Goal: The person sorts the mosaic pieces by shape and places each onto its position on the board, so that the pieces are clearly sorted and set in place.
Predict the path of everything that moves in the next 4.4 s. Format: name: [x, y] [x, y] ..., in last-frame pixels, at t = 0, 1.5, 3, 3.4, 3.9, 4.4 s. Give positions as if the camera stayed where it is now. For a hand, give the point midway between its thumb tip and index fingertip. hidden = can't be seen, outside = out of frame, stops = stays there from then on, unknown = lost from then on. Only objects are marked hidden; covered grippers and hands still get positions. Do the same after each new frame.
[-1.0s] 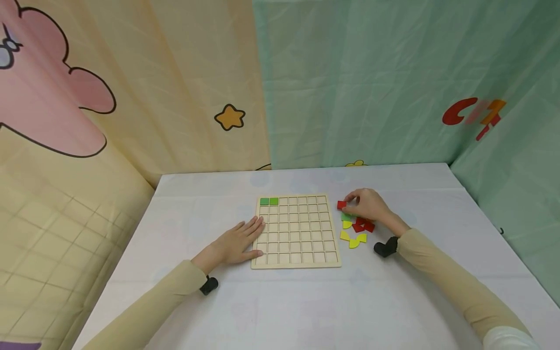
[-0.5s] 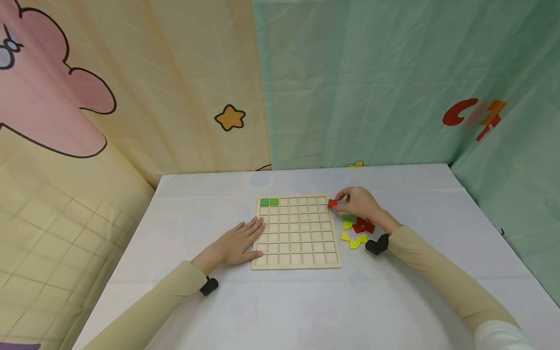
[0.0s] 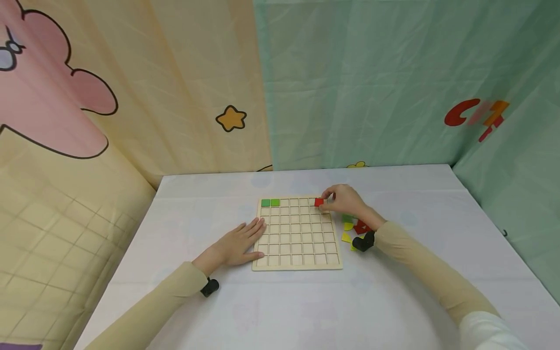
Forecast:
red square tile: [319, 202] [288, 202] stops
right hand: [320, 205] [289, 204] [284, 202] [286, 201] [298, 199] [314, 197]

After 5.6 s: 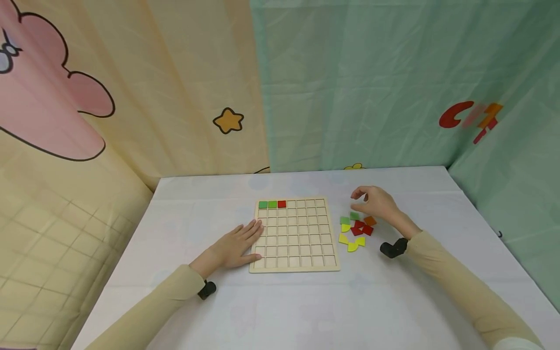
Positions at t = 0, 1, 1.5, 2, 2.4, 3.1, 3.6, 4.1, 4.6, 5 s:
right hand: [351, 204] [373, 217] [374, 222] [374, 224] [373, 223] [375, 224] [375, 225] [376, 225] [376, 223] [372, 221]

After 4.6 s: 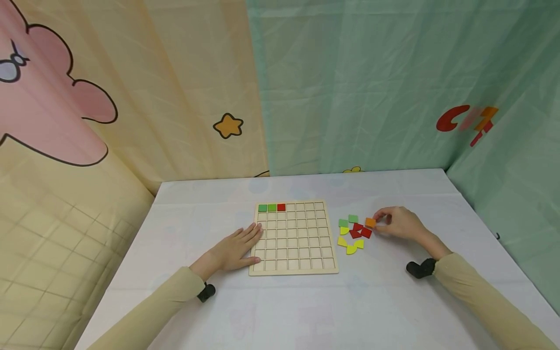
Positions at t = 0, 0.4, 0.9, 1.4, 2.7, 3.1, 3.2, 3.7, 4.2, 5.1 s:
orange square tile: [370, 223] [366, 221] [356, 217] [345, 214] [318, 210] [310, 208] [308, 208] [300, 206] [295, 206] [290, 206]
right hand: [374, 225] [371, 224] [360, 221] [348, 217] [319, 212] [311, 211] [309, 210] [301, 209] [296, 208] [292, 206]

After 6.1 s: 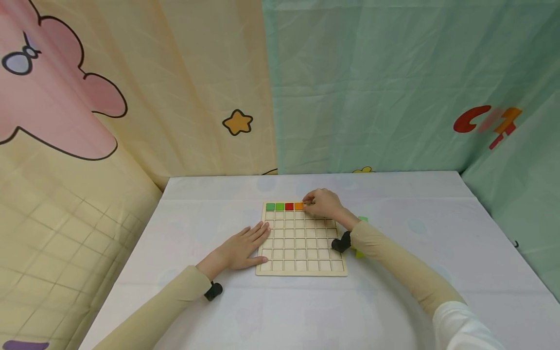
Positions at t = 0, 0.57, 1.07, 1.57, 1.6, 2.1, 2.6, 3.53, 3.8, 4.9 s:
right hand: [301, 206] [312, 205] [328, 203] [345, 207] [346, 207] [360, 212] [364, 219] stops

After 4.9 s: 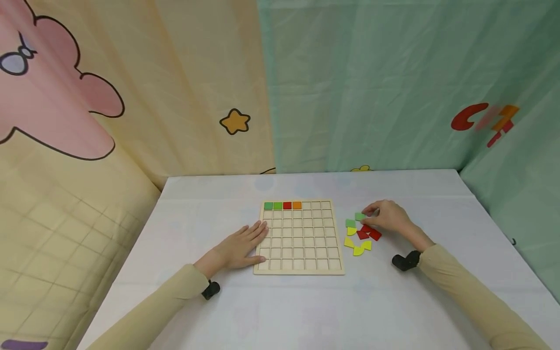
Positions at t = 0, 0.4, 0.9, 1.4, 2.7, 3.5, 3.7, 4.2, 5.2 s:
light green square tile: [360, 216] [360, 217] [360, 217] [360, 214] [335, 204] [319, 201] [315, 201] [310, 201] [306, 205]
right hand: [362, 219] [362, 220] [363, 220] [364, 218] [338, 208] [320, 204] [316, 203] [310, 203] [306, 206]

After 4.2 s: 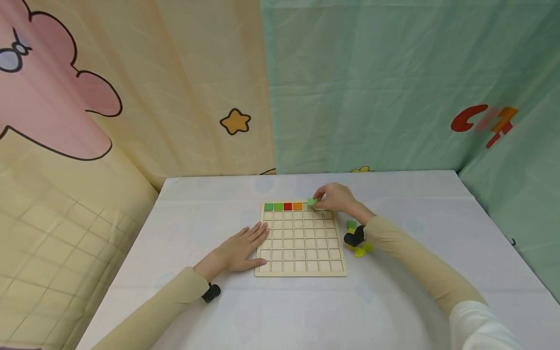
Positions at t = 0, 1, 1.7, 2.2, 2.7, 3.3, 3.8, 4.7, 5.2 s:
right hand: [312, 204] [307, 207] [308, 207] [319, 203] [335, 205] [352, 211] [366, 216] [379, 228] [381, 236]

